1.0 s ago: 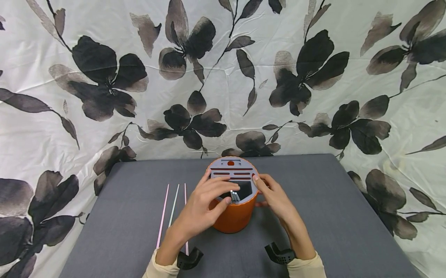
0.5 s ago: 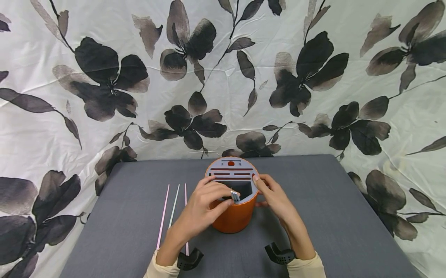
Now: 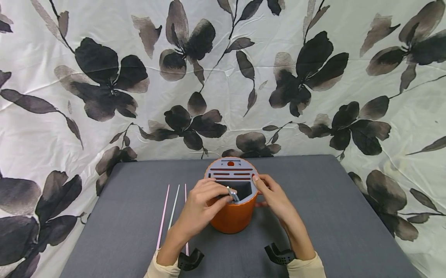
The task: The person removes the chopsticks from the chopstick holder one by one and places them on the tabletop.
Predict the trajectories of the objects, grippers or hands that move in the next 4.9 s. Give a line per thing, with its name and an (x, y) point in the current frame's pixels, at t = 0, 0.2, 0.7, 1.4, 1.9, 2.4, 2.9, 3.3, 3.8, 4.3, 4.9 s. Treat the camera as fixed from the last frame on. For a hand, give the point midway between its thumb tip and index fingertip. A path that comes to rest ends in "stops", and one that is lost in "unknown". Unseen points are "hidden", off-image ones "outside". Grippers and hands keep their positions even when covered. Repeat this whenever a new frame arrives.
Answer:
pale green chopstick: (231, 194) (232, 191) (235, 192) (231, 195) (223, 193) hidden hidden hidden (162, 199) (148, 214) (150, 217)
left hand: (239, 198) (237, 196) (240, 200) (236, 195) (226, 183) (195, 168) (173, 157) (174, 161) (163, 177) (153, 193) (157, 201)

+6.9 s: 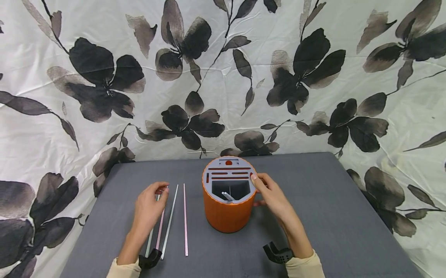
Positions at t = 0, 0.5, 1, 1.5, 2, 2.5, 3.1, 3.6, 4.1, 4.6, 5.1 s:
light blue chopstick: (229, 196) (229, 196) (229, 196) (229, 196) (229, 196) (226, 193) (218, 182) (191, 165) (176, 165) (165, 181) (152, 193)
left hand: (172, 188) (195, 183) (219, 189) (232, 198) (234, 199) (230, 194) (217, 175) (185, 148) (177, 140) (167, 149) (158, 162)

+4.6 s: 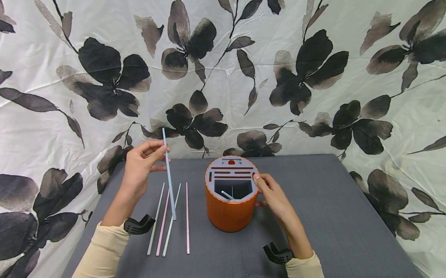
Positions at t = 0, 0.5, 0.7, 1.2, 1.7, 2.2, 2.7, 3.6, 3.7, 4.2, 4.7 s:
light blue chopstick: (169, 175) (156, 188) (152, 196) (149, 209) (148, 214) (150, 217) (148, 214) stops
left hand: (171, 146) (162, 160) (160, 169) (158, 186) (157, 192) (158, 193) (161, 188) (195, 182) (200, 184) (220, 193) (237, 199)

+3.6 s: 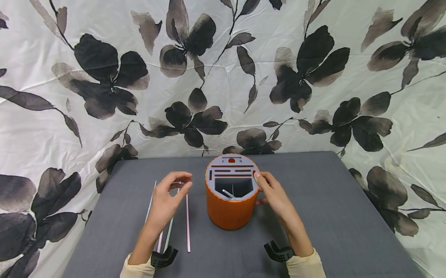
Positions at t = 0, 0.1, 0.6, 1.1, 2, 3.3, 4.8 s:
light blue chopstick: (228, 194) (228, 194) (228, 194) (229, 194) (226, 190) (163, 161) (141, 206)
left hand: (196, 181) (201, 183) (221, 192) (238, 198) (234, 193) (164, 146) (152, 187)

